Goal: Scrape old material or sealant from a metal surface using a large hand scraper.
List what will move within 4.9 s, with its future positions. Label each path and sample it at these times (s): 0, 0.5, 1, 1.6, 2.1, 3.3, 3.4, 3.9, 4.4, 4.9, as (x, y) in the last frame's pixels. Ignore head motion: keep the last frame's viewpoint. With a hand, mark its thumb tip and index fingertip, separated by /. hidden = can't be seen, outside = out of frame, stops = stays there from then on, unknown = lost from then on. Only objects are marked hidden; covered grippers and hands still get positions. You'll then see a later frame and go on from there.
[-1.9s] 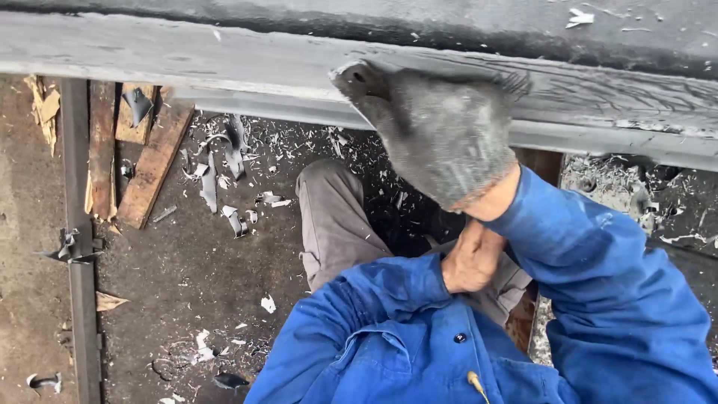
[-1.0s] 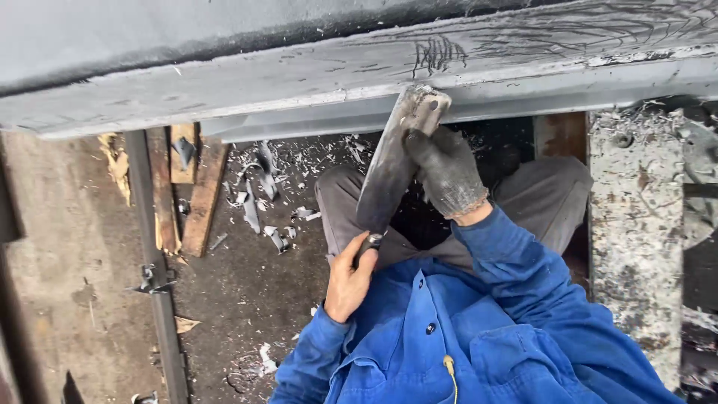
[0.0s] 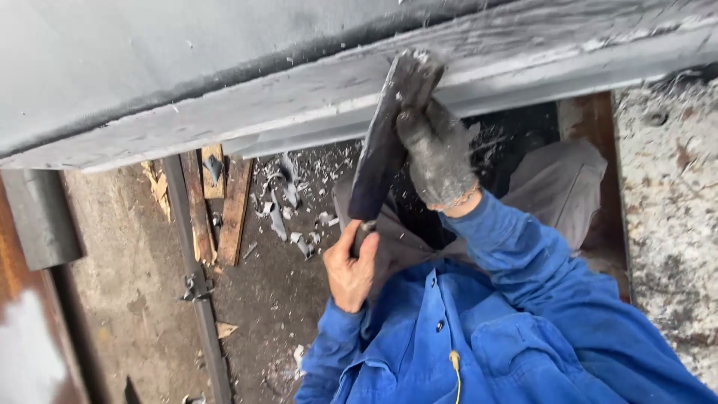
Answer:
large cleaver-like metal scraper: (381, 159) (404, 156) (374, 179) (475, 135) (484, 146) (606, 112) (642, 102) (625, 108) (651, 120) (708, 116)
left hand: (373, 235)/(365, 221) (380, 231)/(370, 215) (375, 247)/(367, 231) (424, 229)/(407, 194) (429, 244)/(423, 209) (524, 219)/(519, 176) (538, 213)/(531, 169) (554, 206)/(548, 164) (585, 216)/(578, 171) (642, 238)/(629, 180)
right hand: (404, 120)/(401, 107) (424, 119)/(413, 112) (404, 130)/(401, 117) (545, 76)/(502, 79) (619, 52)/(568, 68) outside/(656, 34) outside/(686, 39) (709, 40)/(703, 18) outside outside

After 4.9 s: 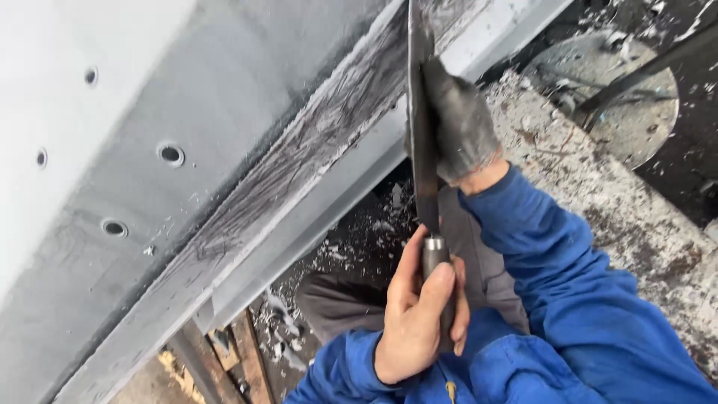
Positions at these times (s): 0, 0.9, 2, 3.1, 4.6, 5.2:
large cleaver-like metal scraper: (424, 163) (454, 114) (474, 125) (384, 205) (418, 183) (367, 245)
left hand: (444, 268)/(428, 219) (454, 195)/(450, 151) (492, 178)/(475, 131) (388, 281)/(380, 242) (419, 253)/(412, 220) (376, 307)/(382, 283)
right hand: (441, 59)/(417, 86) (453, 66)/(450, 50) (441, 33)/(430, 44) (392, 137)/(377, 154) (434, 120)/(430, 125) (377, 197)/(373, 191)

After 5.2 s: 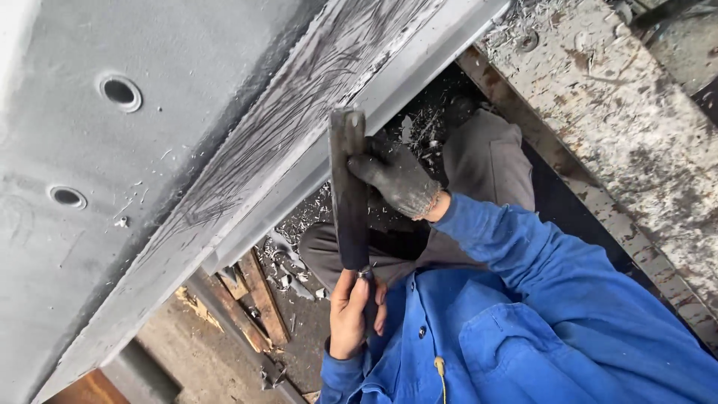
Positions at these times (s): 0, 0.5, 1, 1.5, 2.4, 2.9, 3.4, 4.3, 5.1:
large cleaver-like metal scraper: (351, 213) (367, 199) (364, 206) (376, 184) (412, 172) (418, 162) (417, 172) (427, 141) (408, 159)
left hand: (364, 278)/(370, 252) (372, 269)/(385, 250) (370, 265)/(383, 248) (364, 270)/(385, 267) (448, 228)/(475, 241) (453, 226)/(485, 238) (456, 233)/(487, 246) (441, 211)/(467, 227) (439, 208)/(455, 222)
right hand: (358, 158)/(354, 152) (377, 136)/(370, 127) (370, 132)/(360, 138) (377, 126)/(367, 119) (386, 106)/(385, 81) (381, 102)/(387, 89) (378, 105)/(389, 86) (413, 71)/(418, 59) (399, 97)/(406, 65)

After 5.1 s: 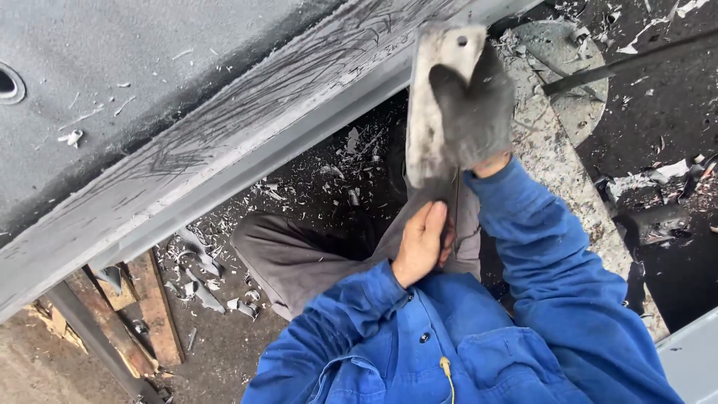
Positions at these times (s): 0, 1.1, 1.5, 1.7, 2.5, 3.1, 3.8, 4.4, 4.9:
large cleaver-like metal scraper: (431, 137) (439, 146) (423, 158) (447, 140) (439, 150) (407, 160) (424, 144) (416, 148) (398, 157)
left hand: (443, 197)/(452, 215) (441, 221)/(467, 244) (435, 221)/(459, 246) (441, 214)/(465, 239) (442, 224)/(461, 247) (427, 223)/(450, 243) (424, 216)/(447, 237) (420, 226)/(446, 247) (407, 231)/(438, 249)
right hand: (448, 66)/(468, 36) (425, 59)/(433, 37) (414, 69)/(420, 54) (431, 66)/(444, 47) (447, 70)/(456, 48) (401, 70)/(409, 51) (417, 64)/(422, 49) (412, 58)/(416, 41) (389, 66)/(398, 53)

